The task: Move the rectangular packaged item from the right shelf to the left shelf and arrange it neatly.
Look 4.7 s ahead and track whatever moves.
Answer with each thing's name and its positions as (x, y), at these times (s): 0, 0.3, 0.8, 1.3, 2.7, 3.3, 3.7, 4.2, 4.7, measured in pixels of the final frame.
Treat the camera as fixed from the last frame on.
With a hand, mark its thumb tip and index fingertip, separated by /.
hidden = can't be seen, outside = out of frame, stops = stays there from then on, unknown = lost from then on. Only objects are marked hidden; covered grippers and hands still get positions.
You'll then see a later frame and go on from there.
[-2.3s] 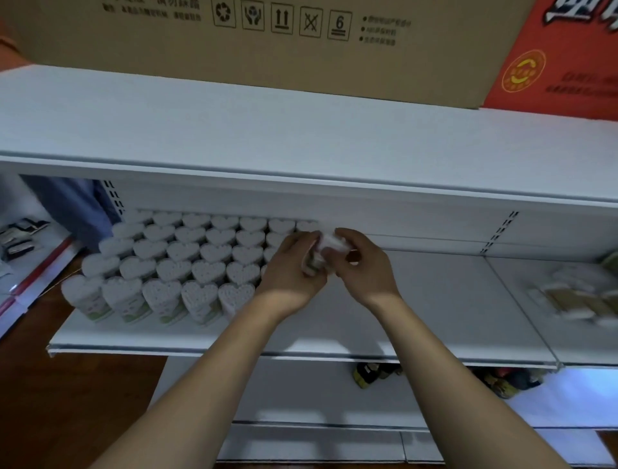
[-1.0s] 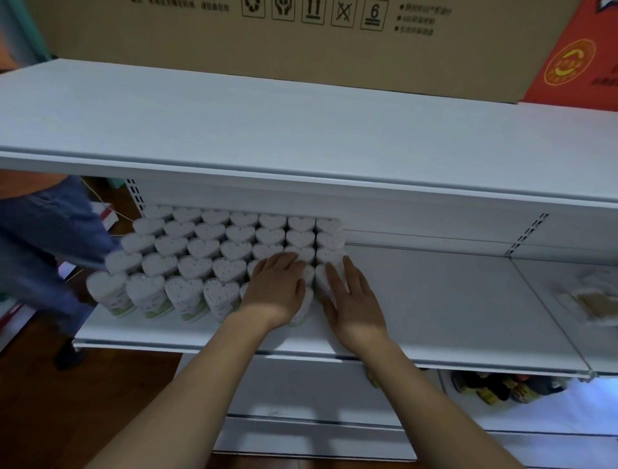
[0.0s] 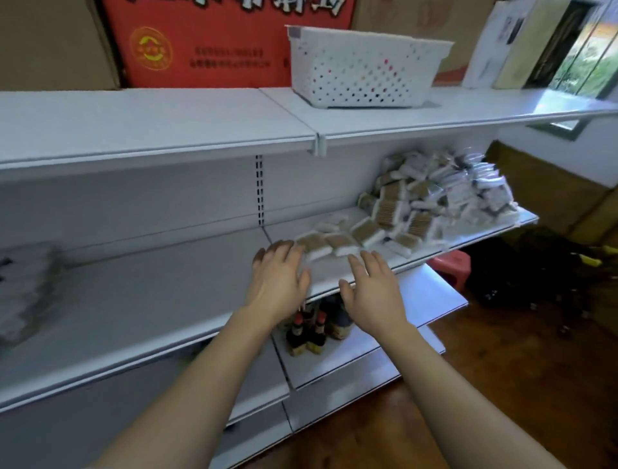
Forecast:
heart-shaped cotton swab box: hidden hidden hidden hidden (372, 201) (380, 189) (384, 200) (381, 198) (378, 197)
left hand: (307, 268)/(299, 249) (359, 247)/(351, 232) (385, 215)/(378, 209) (386, 226)/(370, 228) (372, 200)/(359, 193) (380, 192)/(367, 184) (385, 203)/(370, 193) (381, 202)/(370, 191) (379, 201)/(367, 190)
right hand: (344, 283)/(355, 264) (395, 256)/(402, 240) (390, 229)/(395, 210) (407, 214)/(404, 207) (404, 211)/(407, 190) (386, 225)/(381, 203) (402, 214)/(399, 203) (396, 207)/(392, 188) (398, 202)/(390, 192)

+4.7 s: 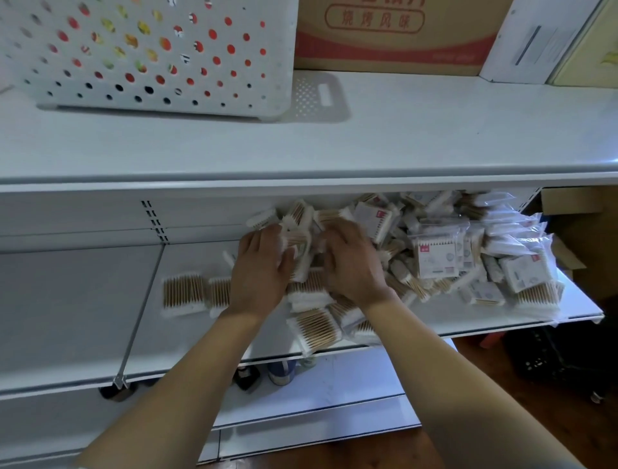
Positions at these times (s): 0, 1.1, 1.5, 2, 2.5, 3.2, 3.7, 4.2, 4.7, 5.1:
heart-shaped cotton swab box: (294, 243) (291, 238) (290, 244) (285, 246) (282, 241) (124, 290) outside outside outside outside
heart-shaped cotton swab box: hidden hidden hidden hidden (353, 197) (157, 283) outside outside outside hidden
left hand: (290, 251)/(279, 230) (289, 246)/(275, 223) (285, 252)/(273, 227) (280, 258)/(270, 229) (285, 243)/(265, 222) (126, 285)/(110, 267) outside outside outside outside
right hand: (332, 254)/(327, 235) (344, 229)/(342, 217) (335, 232)/(335, 213) (338, 229)/(338, 211) (359, 195)/(371, 195) (177, 281)/(192, 257) outside outside outside outside

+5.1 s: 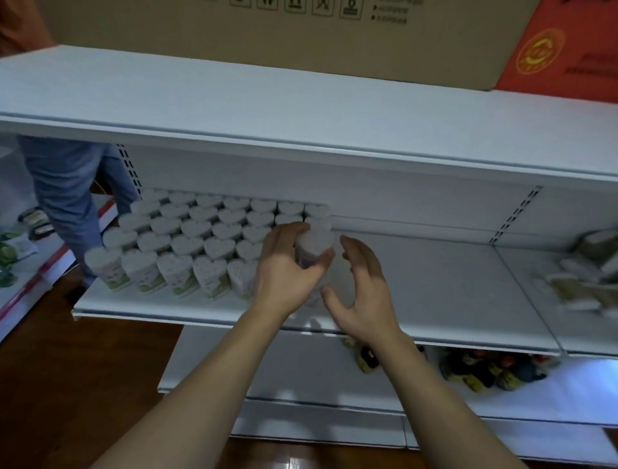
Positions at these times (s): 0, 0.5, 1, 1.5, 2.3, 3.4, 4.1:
heart-shaped cotton swab box: (315, 246) (352, 235) (342, 223) stops
rectangular cotton swab pack: hidden hidden hidden hidden hidden (544, 291) (563, 293)
rectangular cotton swab pack: (568, 291) (568, 291) (568, 291) (568, 291) (568, 291) (515, 287) (513, 283)
left hand: (329, 250)/(307, 227) (344, 246)/(331, 235) (330, 254)/(327, 242) (348, 244)/(336, 240) (577, 305)/(553, 282) (530, 285)/(547, 283) (553, 281)/(531, 274)
right hand: (327, 283)/(344, 240) (350, 241)/(358, 226) (344, 240)/(348, 210) (364, 246)/(372, 214) (592, 323)/(606, 299) (562, 301)/(550, 286) (597, 316)/(586, 299)

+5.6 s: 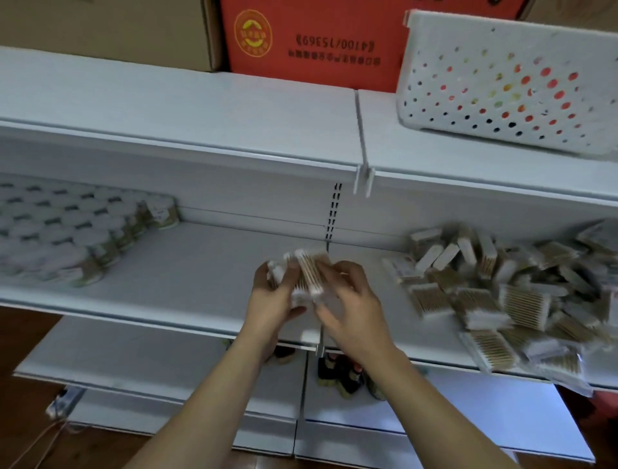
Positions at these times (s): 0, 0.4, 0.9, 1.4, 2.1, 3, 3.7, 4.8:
rectangular cotton swab pack: (313, 272) (248, 264) (227, 241) (207, 222) (192, 215) stops
rectangular cotton swab pack: hidden (185, 270) (131, 258) (130, 244) (135, 235) (170, 229) (119, 243) (132, 301)
rectangular cotton swab pack: hidden hidden hidden hidden hidden (162, 263) (134, 254) (136, 263)
left hand: (294, 259)/(283, 259) (192, 251)/(180, 248) (128, 241)/(125, 239) (132, 230)/(125, 225) (140, 223)/(141, 222) (151, 249)/(151, 244) (131, 239)/(128, 226) (137, 240)/(124, 237)
right hand: (315, 298)/(320, 260) (250, 255)/(248, 248) (220, 239)/(223, 221) (202, 220)/(203, 210) (186, 209)/(198, 203) (201, 236)/(197, 237) (160, 252)/(163, 242) (150, 295)/(163, 271)

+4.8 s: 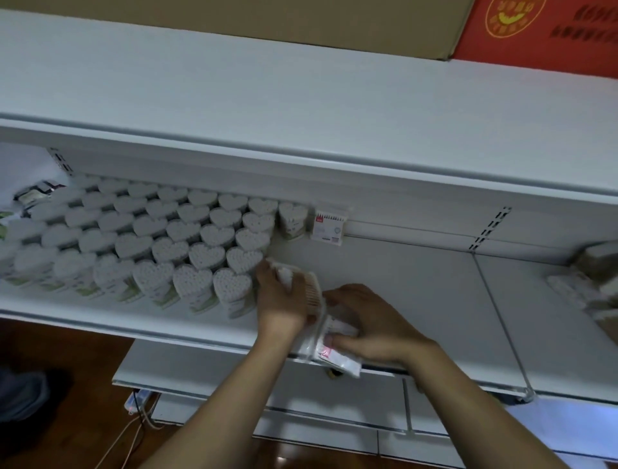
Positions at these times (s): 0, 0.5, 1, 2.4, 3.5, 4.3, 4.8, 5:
rectangular cotton swab pack: (338, 350) (370, 315) (350, 256) (325, 232) (325, 232) hidden hidden hidden
rectangular cotton swab pack: (305, 293) (315, 283) (314, 275) (354, 275) (337, 244) (330, 240) (331, 230) (331, 230)
rectangular cotton swab pack: hidden hidden hidden (320, 280) (325, 288) (306, 278) (335, 264) (347, 263)
left hand: (307, 268)/(281, 261) (311, 268)/(284, 241) (298, 261)/(298, 244) (306, 250)/(314, 251) (321, 281)/(329, 279) (293, 267)/(298, 250) (301, 228)/(325, 267) (337, 248)/(339, 273)
right hand: (330, 333)/(324, 298) (366, 292)/(365, 286) (365, 243)/(363, 232) (352, 281)/(347, 263) (351, 246)/(353, 222) (340, 244)/(340, 225) (347, 262)/(347, 247) (359, 262)/(361, 236)

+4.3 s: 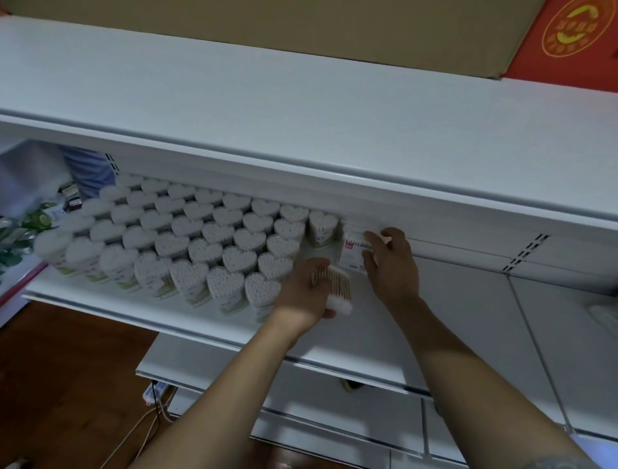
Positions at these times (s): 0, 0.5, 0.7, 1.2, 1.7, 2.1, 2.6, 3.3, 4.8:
rectangular cotton swab pack: (336, 288) (367, 277) (379, 277) (373, 272) (363, 265) (355, 262) (359, 265) (359, 265) hidden
left hand: (323, 276)/(329, 260) (335, 239)/(356, 279) (370, 261)/(369, 286) (359, 265)/(351, 260) (346, 271)/(330, 250) (347, 284)/(346, 260) (355, 281)/(343, 255) (582, 380)/(542, 346) outside
right hand: (368, 256)/(369, 236) (378, 276)/(378, 260) (390, 276)/(394, 250) (387, 276)/(395, 264) (378, 268)/(377, 248) (368, 273)/(373, 250) (384, 281)/(397, 248) outside outside

